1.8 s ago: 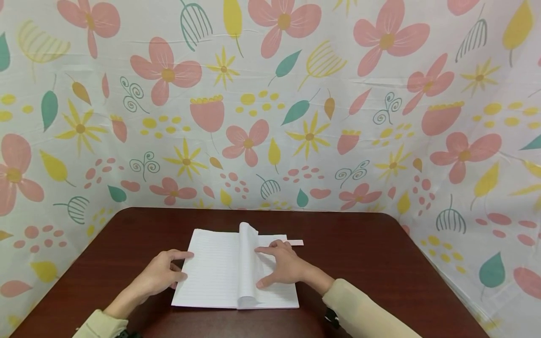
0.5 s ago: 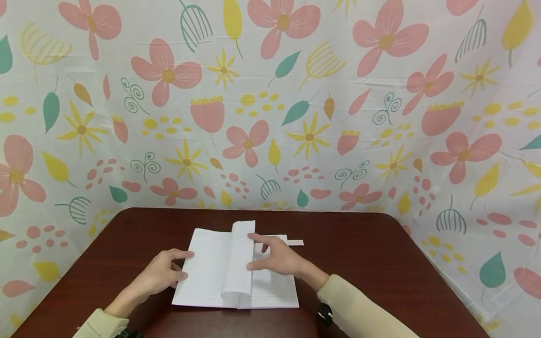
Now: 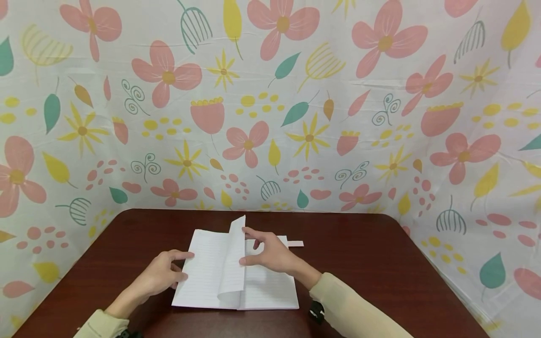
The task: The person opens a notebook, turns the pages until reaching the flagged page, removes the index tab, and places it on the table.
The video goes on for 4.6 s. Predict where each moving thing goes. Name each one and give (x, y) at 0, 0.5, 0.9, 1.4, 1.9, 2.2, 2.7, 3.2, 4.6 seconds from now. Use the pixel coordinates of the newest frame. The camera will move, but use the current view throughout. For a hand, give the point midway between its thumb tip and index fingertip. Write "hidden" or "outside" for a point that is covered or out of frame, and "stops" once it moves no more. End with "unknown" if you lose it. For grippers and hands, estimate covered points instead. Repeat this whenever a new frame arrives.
white lined notebook page: (231, 264) (226, 264) (220, 266) (216, 267) stops
right hand: (250, 244) (244, 246) (238, 251) (233, 254) (230, 259) (227, 265) (228, 268) (230, 267) (295, 268)

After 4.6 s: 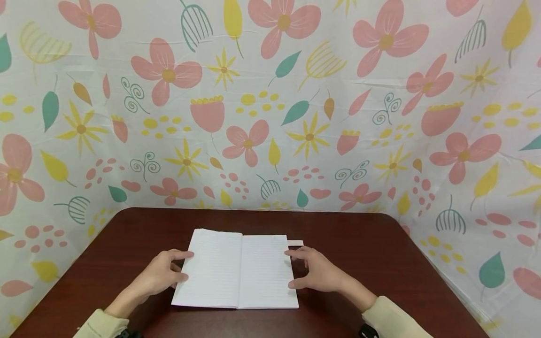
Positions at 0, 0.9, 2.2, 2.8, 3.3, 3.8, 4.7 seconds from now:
white lined notebook page: (266, 271) (266, 271) (267, 271) (266, 269) (265, 267) (262, 266) (258, 264)
right hand: (295, 268) (300, 273) (297, 275) (295, 275) (292, 275) (288, 274) (280, 268)

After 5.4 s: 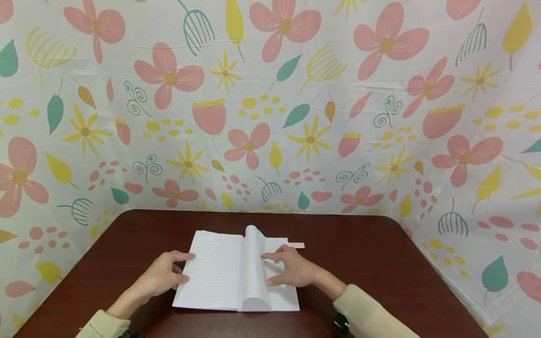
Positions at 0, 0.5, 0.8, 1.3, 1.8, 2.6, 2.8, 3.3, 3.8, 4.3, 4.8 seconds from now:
white lined notebook page: (253, 266) (246, 266) (242, 265) (239, 266) (236, 265) (230, 265) (228, 265) (222, 266) (214, 269) stops
right hand: (273, 269) (264, 268) (260, 267) (255, 263) (253, 260) (247, 255) (245, 256) (236, 259) (231, 271) stops

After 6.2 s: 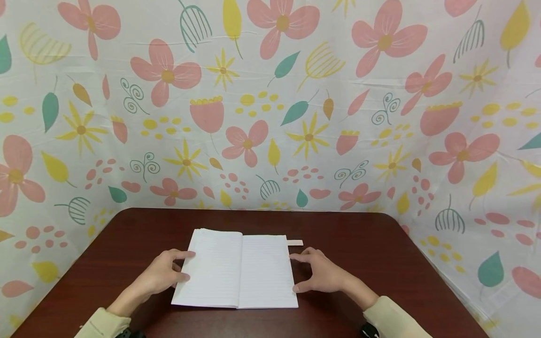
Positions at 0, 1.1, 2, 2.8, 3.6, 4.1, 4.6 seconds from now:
white lined notebook page: (266, 271) (266, 272) (264, 268) (258, 265) (249, 264) stops
right hand: (299, 272) (297, 275) (293, 275) (281, 271) (270, 268) (266, 264) (267, 261)

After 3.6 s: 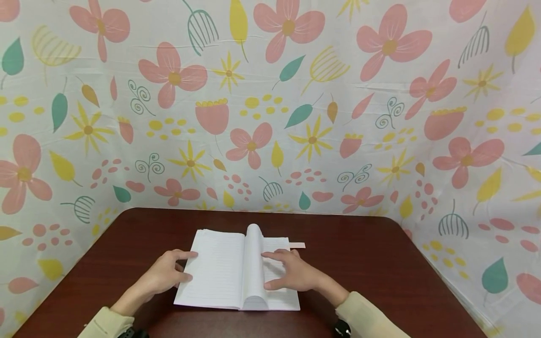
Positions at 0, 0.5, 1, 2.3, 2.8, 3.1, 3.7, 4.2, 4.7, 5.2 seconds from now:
white lined notebook page: (254, 265) (252, 263) (253, 263) (244, 263) (237, 264) (235, 265) (228, 266) (226, 266) (215, 267) (215, 269)
right hand: (272, 270) (268, 265) (269, 263) (259, 261) (253, 263) (250, 264) (244, 266) (243, 266) (245, 267) (244, 271)

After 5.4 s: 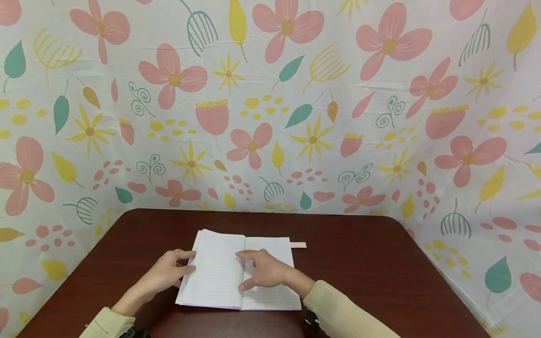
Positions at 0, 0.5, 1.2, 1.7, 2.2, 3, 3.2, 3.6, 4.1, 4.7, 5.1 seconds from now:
white lined notebook page: (270, 291) (270, 291) (270, 291) (270, 291) (270, 291) (270, 291) (270, 291) (271, 272) (272, 272) (269, 268) (263, 266)
right hand: (245, 272) (248, 272) (282, 271) (300, 275) (303, 277) (302, 279) (302, 279) (301, 279) (300, 280) (293, 279) (284, 275)

